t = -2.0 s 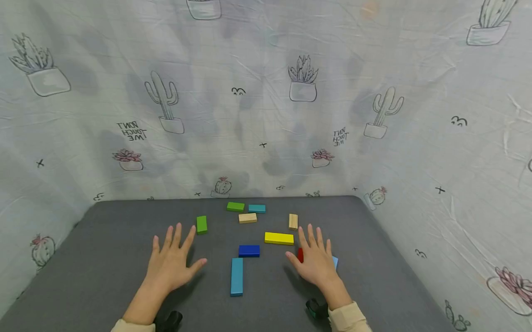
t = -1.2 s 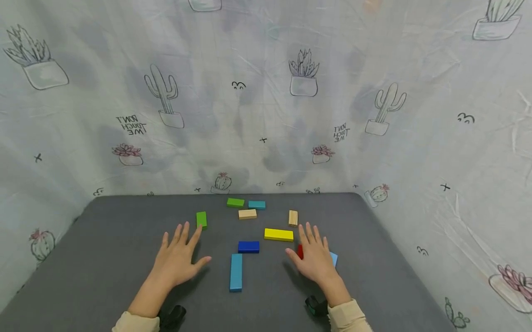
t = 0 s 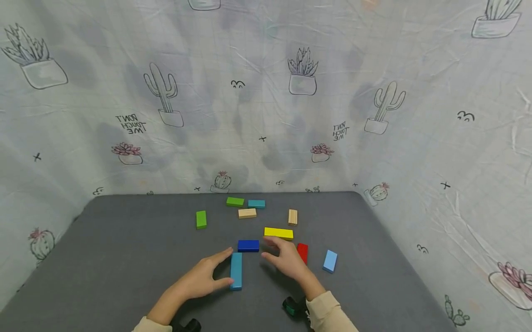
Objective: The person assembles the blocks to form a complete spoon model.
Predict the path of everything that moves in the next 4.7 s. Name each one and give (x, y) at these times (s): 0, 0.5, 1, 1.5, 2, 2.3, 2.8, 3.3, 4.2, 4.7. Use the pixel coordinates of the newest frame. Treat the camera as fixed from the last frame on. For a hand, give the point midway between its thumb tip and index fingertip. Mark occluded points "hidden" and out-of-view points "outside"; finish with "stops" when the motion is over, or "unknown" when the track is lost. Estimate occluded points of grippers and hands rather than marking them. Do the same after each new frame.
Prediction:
long teal block: (236, 271) (236, 271) (236, 272) (236, 271) (238, 271) (239, 270) (246, 271) stops

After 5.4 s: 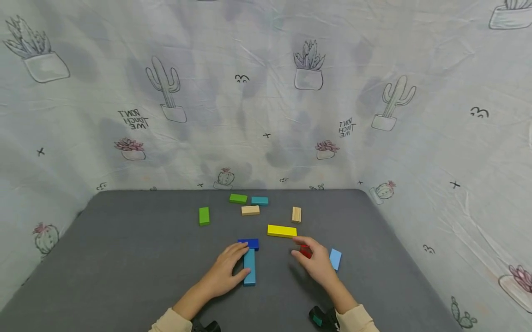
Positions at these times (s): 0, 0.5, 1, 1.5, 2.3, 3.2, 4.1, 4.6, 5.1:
light blue block: (335, 259) (335, 259) (333, 260) (333, 259) (334, 256) (308, 260) (261, 294) (255, 297) (253, 297)
right hand: (290, 247) (333, 252) (335, 261) (335, 260) (335, 256) (307, 262) (259, 294) (251, 298) (249, 297)

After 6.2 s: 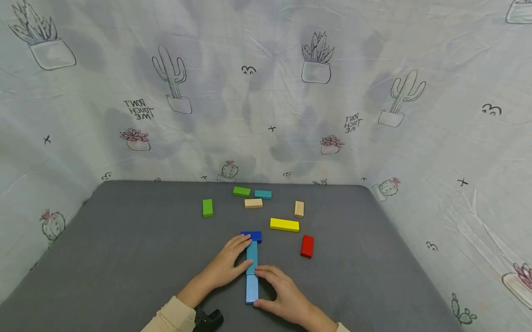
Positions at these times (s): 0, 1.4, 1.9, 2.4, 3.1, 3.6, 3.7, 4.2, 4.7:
red block: (308, 246) (306, 245) (306, 245) (300, 251) (294, 256) (267, 285) (263, 290) (255, 314) (253, 316)
right hand: (249, 290) (306, 247) (307, 247) (301, 251) (293, 258) (266, 284) (261, 291) (252, 313) (250, 316)

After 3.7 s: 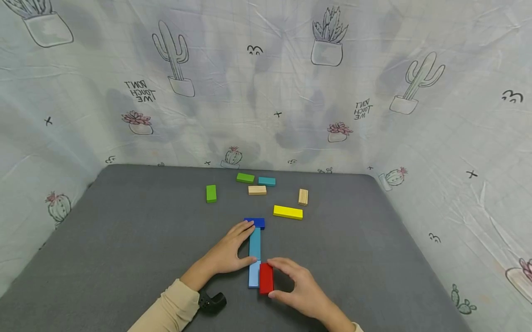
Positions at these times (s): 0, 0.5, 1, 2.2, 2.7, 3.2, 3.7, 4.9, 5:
red block: (266, 279) (258, 301) (256, 302) (254, 298) stops
right hand: (264, 279) (255, 300) (253, 303) (251, 301) (258, 286) (276, 243) (296, 208) stops

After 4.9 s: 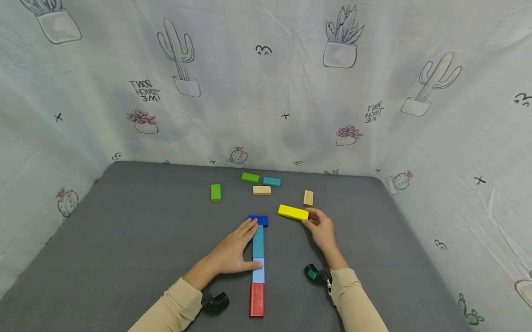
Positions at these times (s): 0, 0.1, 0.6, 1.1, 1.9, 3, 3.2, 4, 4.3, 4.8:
long yellow block: (293, 212) (293, 213) (290, 213) (275, 210) (259, 211) stops
right hand: (302, 216) (302, 215) (300, 214) (285, 210) (268, 211) (268, 212) (269, 211) (303, 202) (310, 198) (309, 198)

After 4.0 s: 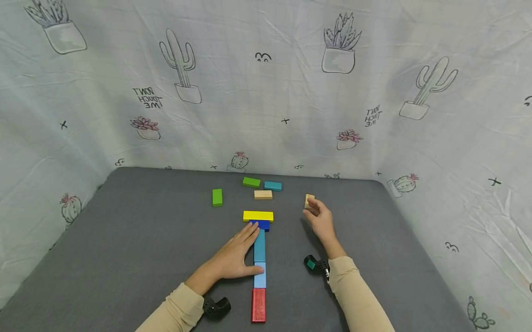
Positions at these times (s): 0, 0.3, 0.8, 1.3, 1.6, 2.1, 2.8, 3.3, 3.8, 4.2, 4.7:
plain wooden block: (308, 200) (309, 202) (309, 203) (309, 203) (306, 203) (298, 206) (281, 204) (276, 204) stops
right hand: (304, 205) (311, 202) (310, 202) (310, 203) (308, 203) (297, 206) (279, 203) (275, 202) stops

